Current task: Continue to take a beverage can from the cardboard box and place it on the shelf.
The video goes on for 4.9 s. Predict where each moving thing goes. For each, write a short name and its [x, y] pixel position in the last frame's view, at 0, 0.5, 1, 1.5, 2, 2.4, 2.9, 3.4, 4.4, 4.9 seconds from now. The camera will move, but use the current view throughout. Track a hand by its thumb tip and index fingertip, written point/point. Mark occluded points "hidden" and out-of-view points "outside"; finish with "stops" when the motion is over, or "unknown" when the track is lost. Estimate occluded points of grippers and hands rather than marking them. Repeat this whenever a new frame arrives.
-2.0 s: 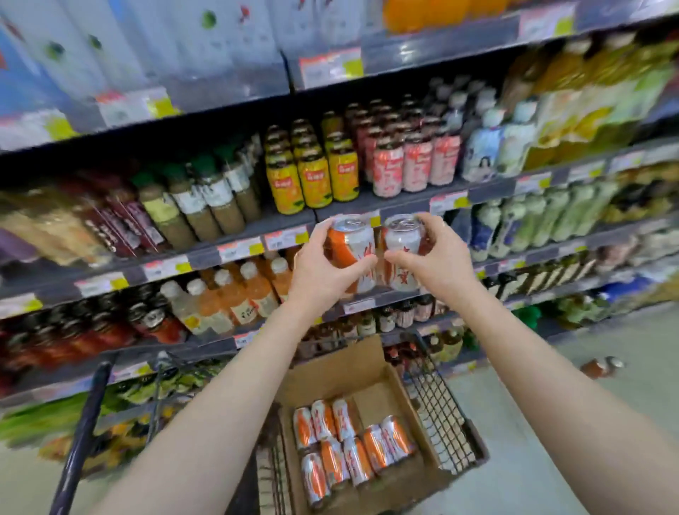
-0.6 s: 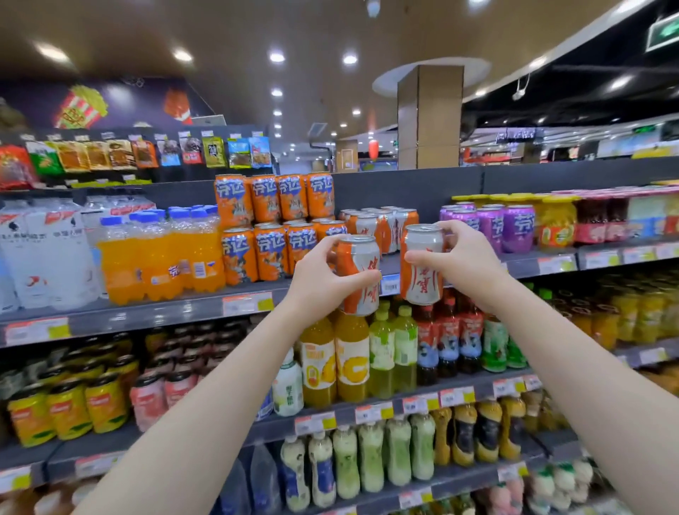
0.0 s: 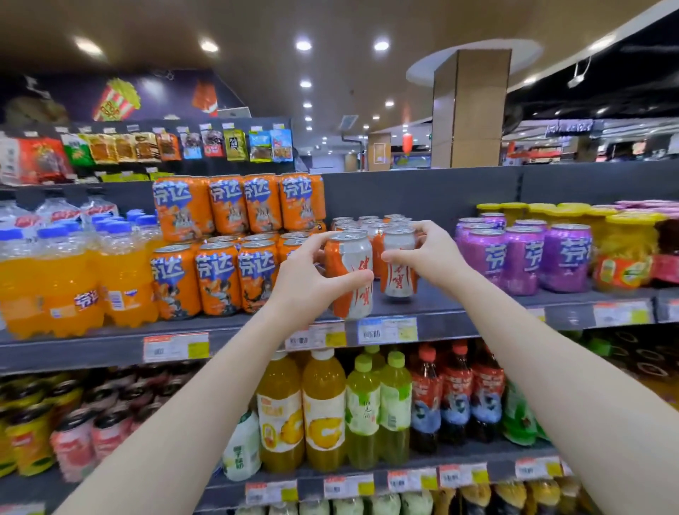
orange and silver beverage can: [349, 275] [363, 267] [377, 264] [417, 265] [423, 261] [421, 257] stops
left hand: [370, 271]/[343, 231] [385, 263]/[352, 225] [398, 259]/[371, 228] [411, 266]/[384, 225] [386, 262]/[373, 232] [385, 264]/[374, 237] [378, 268]/[371, 237] [340, 290]/[334, 265] outside outside
right hand: [382, 257]/[402, 233] [378, 253]/[396, 229] [387, 220]/[391, 226] [407, 254]/[424, 249] [414, 248]/[430, 232] [411, 247]/[432, 235] [409, 251]/[441, 229] [381, 289]/[379, 265] outside outside

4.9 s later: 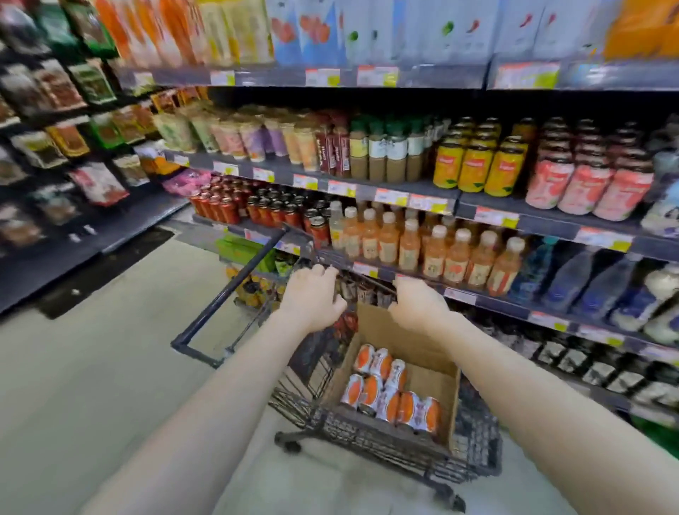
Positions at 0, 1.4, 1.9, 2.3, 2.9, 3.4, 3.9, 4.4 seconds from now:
orange and silver beverage can: [380, 365] [380, 359] [389, 369] [390, 368] [400, 305] [472, 219] outside outside
orange and silver beverage can: [396, 375] [394, 374] [406, 379] [408, 374] [427, 315] [535, 246] outside outside
left hand: [344, 291]/[334, 271] [385, 370]/[379, 367] [397, 370]/[381, 365] [399, 370]/[385, 360] [409, 311]/[401, 293] [487, 229]/[483, 195] outside outside
right hand: [394, 301]/[396, 288] [387, 366]/[397, 372] [397, 370]/[408, 374] [401, 366]/[412, 369] [417, 313]/[435, 302] [518, 237]/[567, 221] outside outside

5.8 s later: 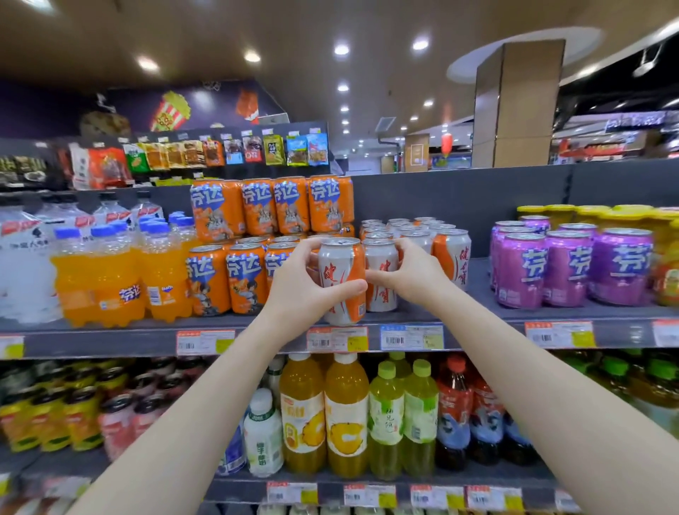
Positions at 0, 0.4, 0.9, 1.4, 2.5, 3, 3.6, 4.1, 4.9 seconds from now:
orange and silver beverage can: [342, 280] [373, 274] [421, 255] [423, 273] stops
left hand: [363, 280]/[334, 236] [393, 277]/[362, 231] [380, 271]/[354, 236] [380, 283]/[362, 256] [357, 309]/[346, 266] [197, 470]/[204, 403] outside outside outside
right hand: [359, 270]/[388, 242] [362, 249]/[380, 235] [406, 240]/[421, 220] [414, 261]/[435, 234] [419, 313]/[412, 268] [256, 481]/[274, 415] outside outside outside

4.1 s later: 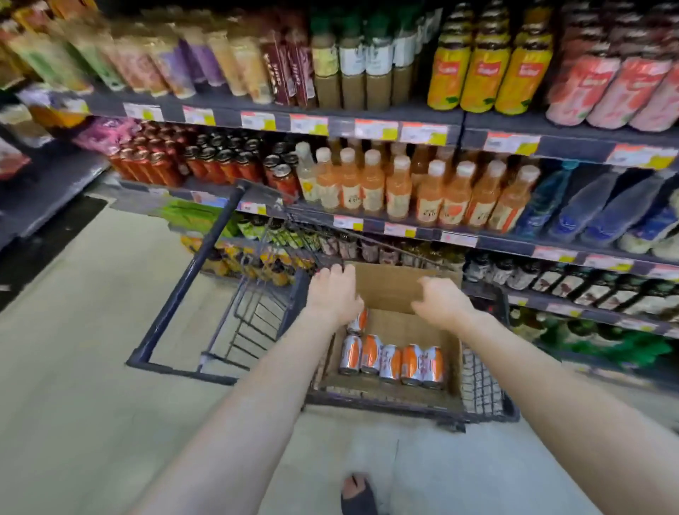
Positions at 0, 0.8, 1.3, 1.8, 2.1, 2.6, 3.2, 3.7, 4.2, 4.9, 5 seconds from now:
orange and silver beverage can: [358, 320] [358, 320] [357, 316] [365, 321] [367, 314] [386, 264] [513, 153] outside hidden hidden outside
orange and silver beverage can: [370, 354] [370, 354] [370, 354] [370, 355] [372, 348] [410, 289] [602, 203] outside hidden hidden hidden
left hand: [361, 292]/[348, 274] [358, 319]/[351, 309] [363, 326]/[350, 316] [374, 324]/[357, 320] [375, 320]/[360, 311] [391, 276]/[380, 253] [533, 170]/[520, 110] outside unknown
right hand: [415, 301]/[421, 283] [380, 317]/[387, 323] [365, 341]/[376, 350] [358, 345]/[375, 352] [364, 348]/[376, 338] [397, 287]/[421, 270] [582, 193]/[632, 162] unknown

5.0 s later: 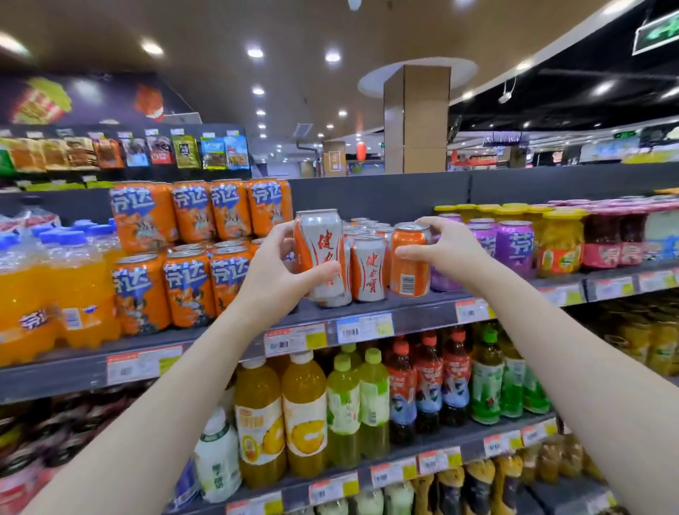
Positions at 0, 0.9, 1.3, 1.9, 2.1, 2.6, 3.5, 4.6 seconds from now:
orange and silver beverage can: [321, 256] [344, 244] [357, 234] [348, 192] [329, 194] [314, 200] [310, 201] [319, 195]
left hand: [337, 264]/[312, 223] [362, 251]/[333, 216] [377, 239]/[344, 204] [326, 213]/[308, 180] [311, 211]/[301, 179] [301, 206]/[299, 176] [295, 205]/[292, 178] [285, 203]/[273, 181]
right hand: [397, 247]/[415, 218] [391, 254]/[407, 223] [371, 188]/[366, 182] [338, 174]/[343, 167] [315, 179]/[323, 169] [301, 188]/[309, 185] [299, 191]/[314, 187] [322, 191]/[315, 180]

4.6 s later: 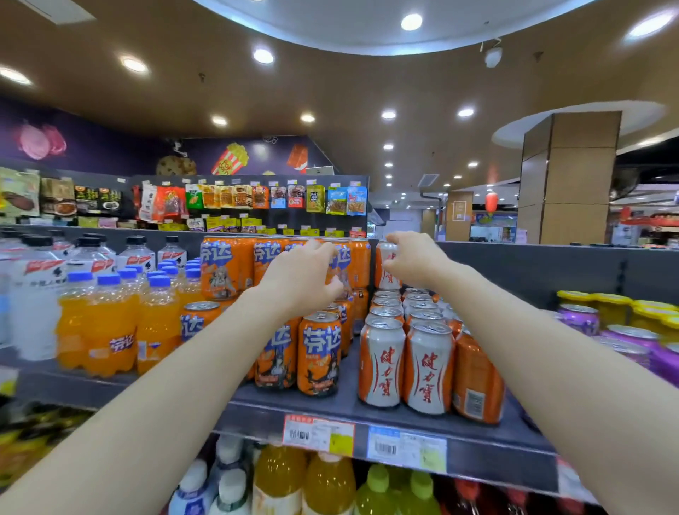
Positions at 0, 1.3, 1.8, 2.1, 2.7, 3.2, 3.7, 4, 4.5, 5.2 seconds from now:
left hand: [340, 273]/[335, 247] outside outside outside outside outside outside outside outside outside
right hand: [389, 262]/[386, 248] outside outside outside outside outside outside outside outside outside

